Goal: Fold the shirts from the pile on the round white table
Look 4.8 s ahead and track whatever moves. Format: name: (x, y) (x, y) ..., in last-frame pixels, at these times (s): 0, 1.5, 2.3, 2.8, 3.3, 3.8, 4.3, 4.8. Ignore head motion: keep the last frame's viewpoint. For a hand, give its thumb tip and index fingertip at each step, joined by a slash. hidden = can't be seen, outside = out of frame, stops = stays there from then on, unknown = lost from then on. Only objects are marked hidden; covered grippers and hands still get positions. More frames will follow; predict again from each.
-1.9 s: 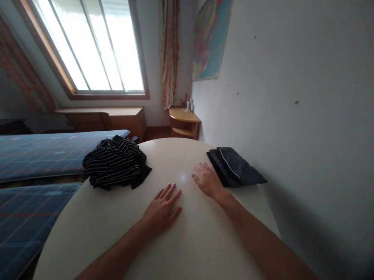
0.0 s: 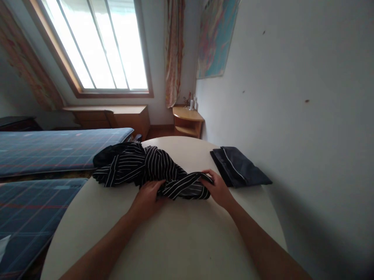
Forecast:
black shirt with white stripes: (157, 170) (155, 202) (157, 208) (164, 212) (161, 208) (167, 204) (158, 193) (173, 191)
left hand: (164, 194)/(166, 182) (144, 176)/(145, 180) (151, 175)/(146, 172) (162, 201)/(164, 172) (150, 184)/(161, 176) (169, 203)/(171, 190) (132, 170)/(130, 171) (164, 195)/(169, 186)
right hand: (199, 179)/(200, 176) (198, 186)/(198, 180) (205, 175)/(201, 170) (197, 209)/(190, 187) (209, 183)/(204, 178) (203, 201)/(204, 188) (221, 173)/(215, 171) (209, 181)/(206, 172)

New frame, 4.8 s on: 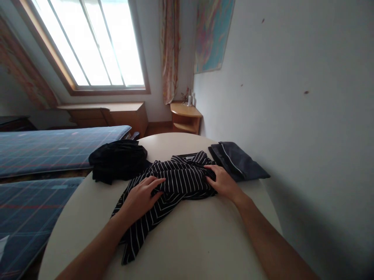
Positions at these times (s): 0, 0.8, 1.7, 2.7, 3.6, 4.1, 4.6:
black shirt with white stripes: (169, 187) (159, 184) (164, 184) (177, 177) (178, 180) (176, 182) (174, 184)
left hand: (161, 192)/(166, 183) (140, 173)/(140, 162) (137, 171)/(134, 170) (139, 171)/(137, 167) (163, 204)/(167, 189) (158, 204)/(161, 201) (137, 172)/(136, 171)
right hand: (207, 176)/(204, 167) (208, 181)/(203, 179) (220, 164)/(218, 162) (218, 161)/(219, 157) (220, 166)/(214, 163) (197, 187)/(191, 185) (220, 166)/(216, 161)

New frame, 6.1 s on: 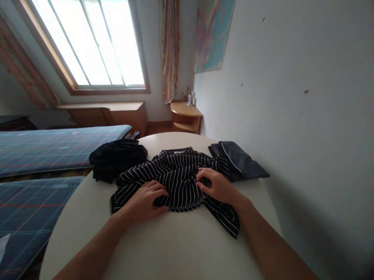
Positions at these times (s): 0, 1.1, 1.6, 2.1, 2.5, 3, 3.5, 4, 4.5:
black shirt with white stripes: (178, 183) (176, 177) (176, 175) (176, 178) (176, 176) (176, 175) (176, 180) (176, 186) (176, 195)
left hand: (165, 206)/(168, 198) (163, 186)/(165, 186) (170, 193)/(171, 191) (163, 186)/(163, 185) (158, 188)/(161, 186) (149, 178)/(151, 176) (160, 186)/(158, 183) (160, 210)/(158, 206) (171, 206)/(169, 207)
right hand: (199, 185)/(197, 182) (180, 207)/(183, 186) (183, 193)/(182, 192) (204, 172)/(203, 171) (220, 162)/(218, 161) (227, 158)/(224, 156) (221, 159)/(219, 158) (208, 179)/(212, 181) (201, 193)/(209, 207)

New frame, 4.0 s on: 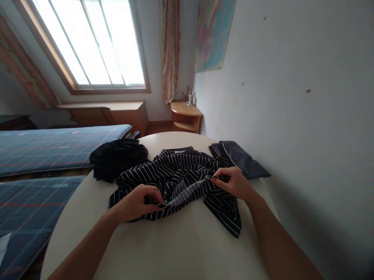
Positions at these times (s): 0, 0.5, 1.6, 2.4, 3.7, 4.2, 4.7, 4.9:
black shirt with white stripes: (177, 185) (177, 194) (177, 192) (179, 199) (178, 199) (178, 199) (177, 196) (176, 196)
left hand: (162, 210)/(160, 206) (172, 205)/(171, 206) (174, 220)/(174, 206) (170, 218)/(170, 208) (171, 234)/(176, 231) (169, 222)/(177, 209) (170, 215)/(175, 194) (165, 234)/(174, 195)
right hand: (210, 178)/(213, 181) (203, 193)/(210, 207) (202, 209)/(194, 206) (193, 228)/(192, 221) (194, 221)/(187, 221) (191, 219)/(182, 220) (177, 243)/(174, 228) (180, 244)/(176, 227)

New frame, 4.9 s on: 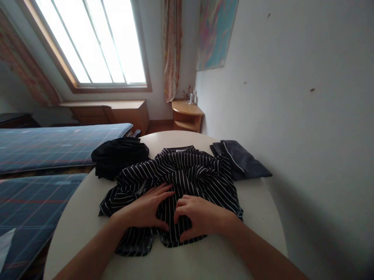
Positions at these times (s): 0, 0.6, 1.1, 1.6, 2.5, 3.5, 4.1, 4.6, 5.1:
black shirt with white stripes: (177, 194) (179, 196) (180, 206) (180, 204) (180, 207) (181, 212) (179, 212) (177, 210) (173, 210)
left hand: (166, 231)/(175, 193) (174, 216)/(181, 191) (177, 218)/(175, 206) (190, 259)/(209, 225) (194, 279)/(216, 249) (180, 184)/(182, 179) (163, 166)/(159, 161) (165, 167)/(171, 163) (170, 170)/(177, 167)
right hand: (180, 242)/(176, 225) (188, 208)/(185, 203) (196, 197)/(193, 198) (207, 176)/(204, 177) (214, 170)/(209, 167) (203, 177)/(204, 169) (201, 175)/(199, 169) (192, 167)/(194, 170) (174, 158)/(177, 161)

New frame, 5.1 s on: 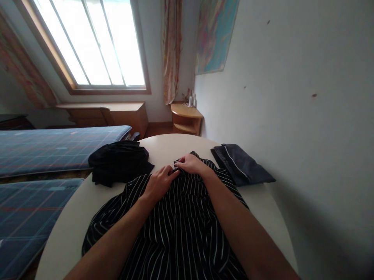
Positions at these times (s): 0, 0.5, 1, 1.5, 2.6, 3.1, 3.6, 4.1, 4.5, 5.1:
black shirt with white stripes: (175, 219) (181, 213) (181, 213) (181, 214) (180, 214) (180, 212) (180, 213) (181, 213) (173, 209) (169, 210)
left hand: (172, 176)/(179, 173) (175, 168)/(174, 161) (170, 163)/(171, 163) (175, 165)/(176, 162) (155, 161)/(156, 158) (159, 165)/(155, 167) (137, 160)/(133, 160) (128, 161)/(129, 160) (109, 130)/(105, 131) (160, 156)/(160, 148)
right hand: (176, 164)/(178, 167) (192, 157)/(189, 149) (188, 160)/(187, 158) (177, 166)/(174, 164) (197, 160)/(194, 158) (186, 154)/(184, 154) (194, 155)/(192, 155) (196, 156)/(197, 157) (186, 154)/(183, 150) (179, 172)/(178, 159)

